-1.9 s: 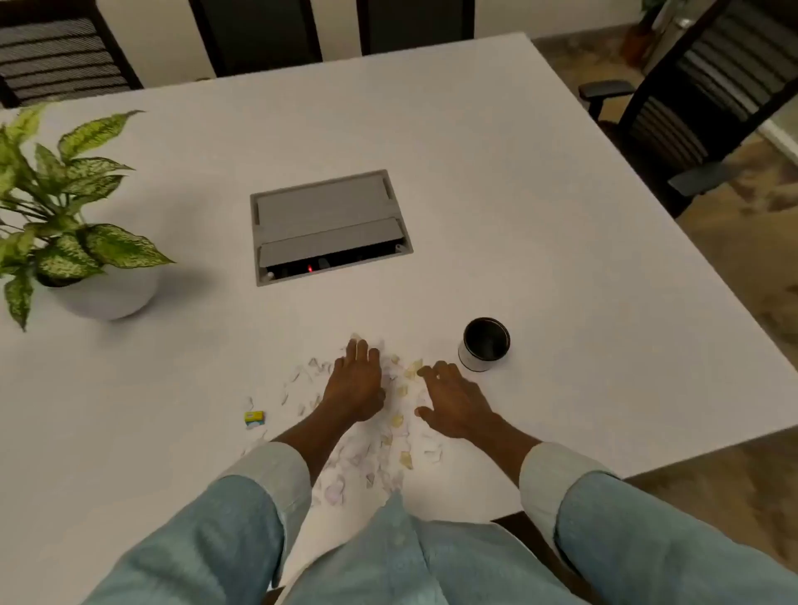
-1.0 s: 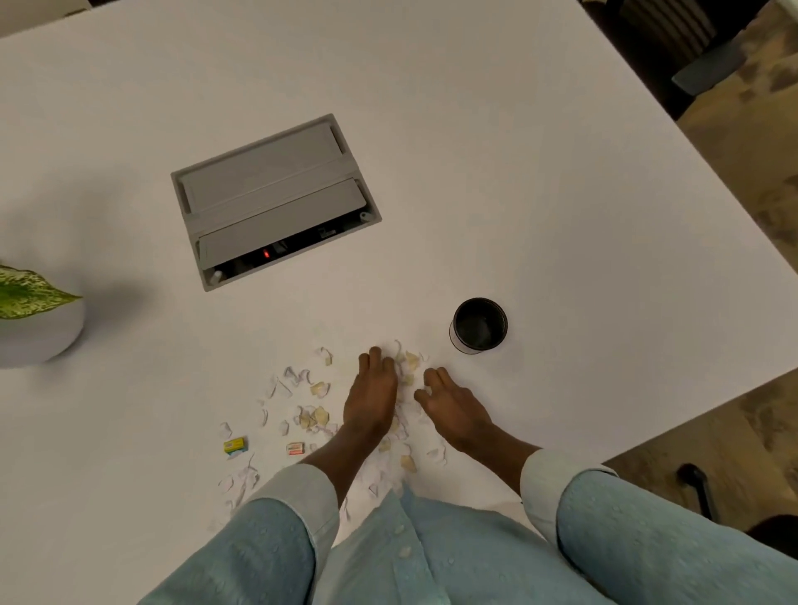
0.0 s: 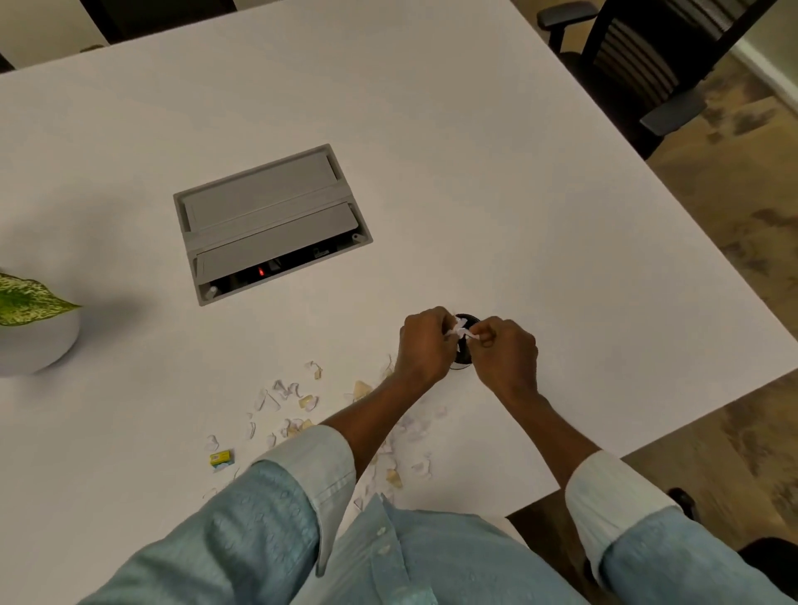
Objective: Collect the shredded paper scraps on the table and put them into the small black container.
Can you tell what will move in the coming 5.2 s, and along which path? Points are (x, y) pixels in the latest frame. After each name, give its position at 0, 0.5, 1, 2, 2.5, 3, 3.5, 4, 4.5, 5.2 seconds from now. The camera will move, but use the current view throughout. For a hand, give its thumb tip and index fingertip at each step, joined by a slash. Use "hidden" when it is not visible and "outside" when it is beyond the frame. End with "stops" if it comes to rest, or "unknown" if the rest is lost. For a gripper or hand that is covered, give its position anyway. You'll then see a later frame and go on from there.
shredded paper scraps: (461, 331) (370, 425) (370, 425) (425, 385) (467, 334) (292, 443) (292, 443) (394, 425) (399, 419) (457, 339)
left hand: (448, 336)/(451, 334) (411, 362)/(409, 344) (379, 443)/(371, 361) (399, 393)/(399, 391) (453, 337)/(447, 329) (411, 375)/(397, 358) (392, 473)/(370, 402) (406, 451)/(386, 411) (382, 437)/(390, 421) (432, 348)/(436, 348)
right hand: (477, 340)/(476, 333) (444, 382)/(441, 375) (412, 483)/(418, 401) (436, 392)/(440, 389) (475, 342)/(475, 330) (449, 367)/(441, 358) (411, 420)/(408, 367) (409, 441)/(398, 403) (424, 411)/(414, 408) (468, 335)/(470, 330)

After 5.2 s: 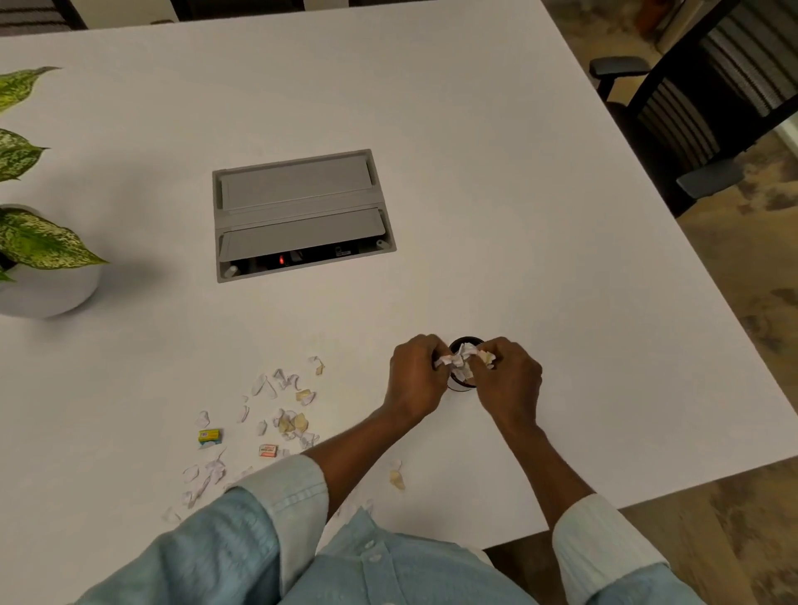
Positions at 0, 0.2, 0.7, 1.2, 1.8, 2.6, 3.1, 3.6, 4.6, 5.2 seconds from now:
shredded paper scraps: (464, 361) (471, 354) (280, 438) (280, 438) (358, 469) (392, 415) (466, 350) (264, 456) stops
left hand: (439, 365)/(444, 366) (455, 356)/(456, 352) (411, 392)/(406, 379) (339, 510)/(326, 454) (336, 494)/(342, 451) (369, 438)/(369, 442) (451, 364)/(450, 361) (444, 384)/(435, 369) (386, 447)/(371, 387) (382, 446)/(368, 386)
right hand: (477, 358)/(480, 354) (484, 355)/(489, 349) (447, 390)/(450, 385) (378, 512)/(397, 449) (345, 512)/(355, 448) (402, 437)/(409, 432) (483, 365)/(491, 358) (487, 369)/(483, 358) (414, 408)/(404, 377) (422, 405)/(412, 404)

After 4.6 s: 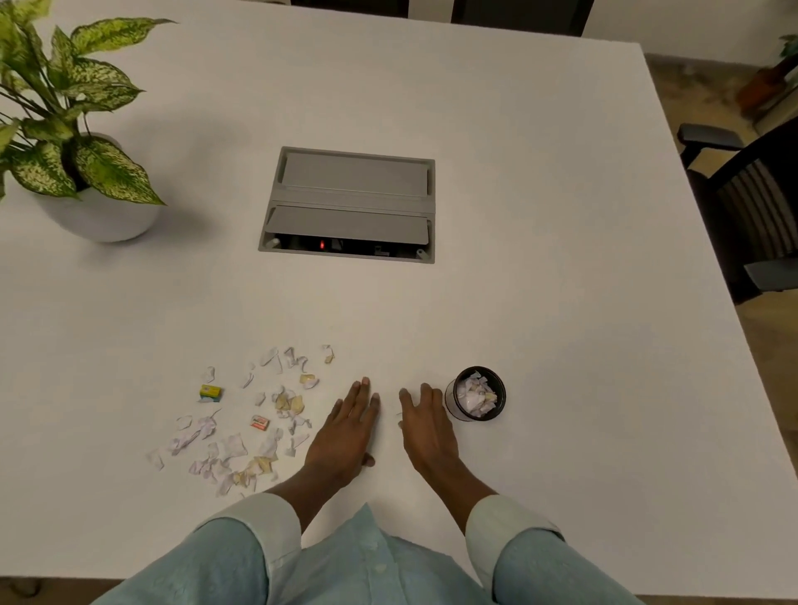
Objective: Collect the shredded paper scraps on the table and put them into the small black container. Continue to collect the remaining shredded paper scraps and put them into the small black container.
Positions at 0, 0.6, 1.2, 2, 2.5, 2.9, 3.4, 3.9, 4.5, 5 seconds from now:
shredded paper scraps: (256, 424) (256, 424) (256, 424) (256, 424) (256, 424) (256, 424) (256, 424) (256, 424) (263, 457) (297, 444)
left hand: (371, 453)/(373, 389) (368, 451)/(370, 387) (368, 452)/(370, 386) (369, 454)/(369, 388) (368, 452)/(368, 387) (367, 453)/(368, 389) (330, 473)/(318, 450) (278, 521)/(227, 459) (249, 478)/(253, 471) (266, 461)/(268, 458)
right hand: (410, 423)/(407, 389) (418, 422)/(408, 418) (491, 390)/(478, 378) (458, 497)/(448, 458) (445, 466)/(429, 448) (481, 401)/(471, 396) (419, 431)/(403, 427) (294, 471)/(302, 415) (267, 462)/(260, 434) (302, 441)/(304, 438)

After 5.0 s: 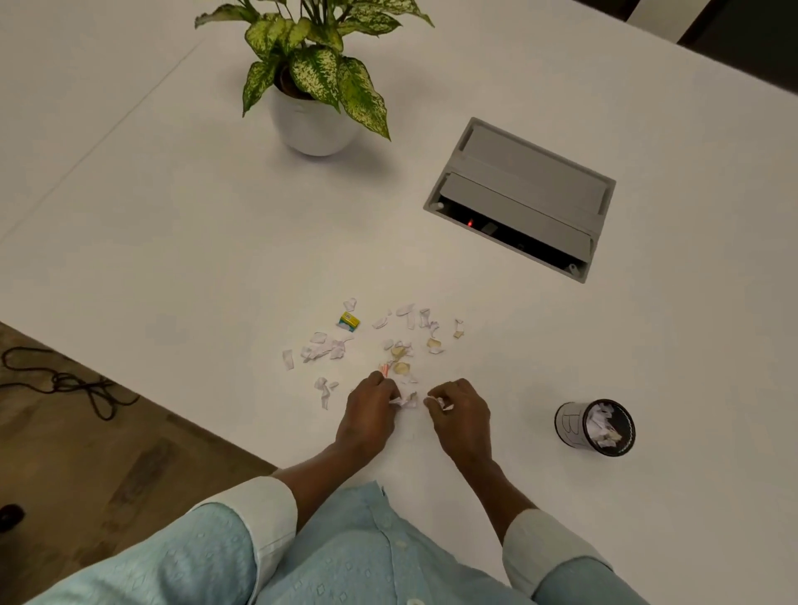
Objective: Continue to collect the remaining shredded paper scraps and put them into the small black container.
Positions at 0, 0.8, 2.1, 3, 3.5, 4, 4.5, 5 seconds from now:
shredded paper scraps: (419, 400) (612, 431) (388, 359) (415, 411) (462, 425) (599, 419) (382, 346) (382, 346)
left hand: (391, 403)/(395, 401) (591, 428)/(591, 424) (398, 454)/(377, 403) (398, 405)/(411, 398) (456, 416)/(461, 418) (596, 417)/(604, 416) (548, 400)/(556, 392) (471, 451)/(494, 376)
right hand: (429, 400)/(432, 398) (622, 444)/(630, 440) (432, 460)/(464, 407) (432, 427)/(430, 422) (480, 453)/(481, 450) (628, 433)/(628, 429) (638, 457)/(636, 429) (586, 446)/(605, 419)

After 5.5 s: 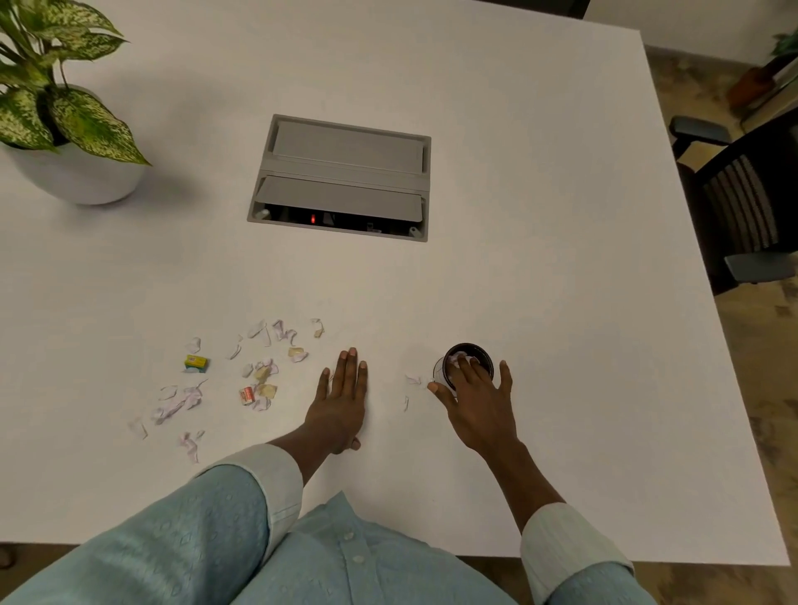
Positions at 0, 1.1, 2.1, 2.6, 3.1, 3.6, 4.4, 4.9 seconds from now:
left hand: (357, 443)/(356, 363) (356, 443)/(357, 364) (357, 442)/(356, 363) (356, 442)/(355, 364) (356, 442)/(356, 364) (359, 443)/(354, 363) (358, 440)/(358, 362) (344, 420)/(349, 378)
right hand: (437, 381)/(450, 364) (413, 420)/(410, 382) (492, 362)/(479, 350) (419, 433)/(410, 404) (421, 426)/(413, 425) (474, 365)/(469, 362) (439, 383)/(457, 367) (425, 383)/(428, 375)

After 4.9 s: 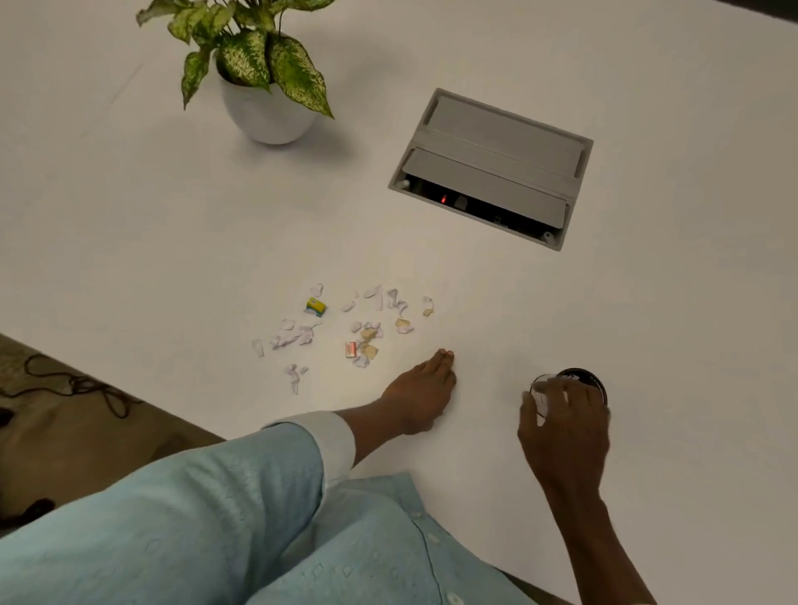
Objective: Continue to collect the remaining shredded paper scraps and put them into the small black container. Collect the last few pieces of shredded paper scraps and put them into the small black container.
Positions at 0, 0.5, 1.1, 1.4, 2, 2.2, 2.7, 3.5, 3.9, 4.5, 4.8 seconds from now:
shredded paper scraps: (347, 329) (347, 329) (364, 316) (388, 330) (449, 386) (487, 393) (591, 405) (332, 327) stops
left hand: (433, 403)/(448, 364) (362, 384)/(363, 342) (359, 358)/(372, 329) (350, 360)/(365, 338) (402, 375)/(419, 371) (447, 381)/(463, 383) (581, 412)/(585, 400) (438, 453)/(448, 391) (410, 476)/(433, 396) (384, 483)/(400, 413) (379, 482)/(396, 419)
right hand: (537, 397)/(542, 390) (429, 401)/(441, 357) (408, 334)/(391, 296) (410, 336)/(402, 333) (459, 394)/(460, 383) (504, 403)/(510, 395) (602, 415)/(604, 405) (548, 417)/(566, 388) (558, 408)/(562, 392) (420, 387)/(418, 378) (357, 388)/(361, 358)

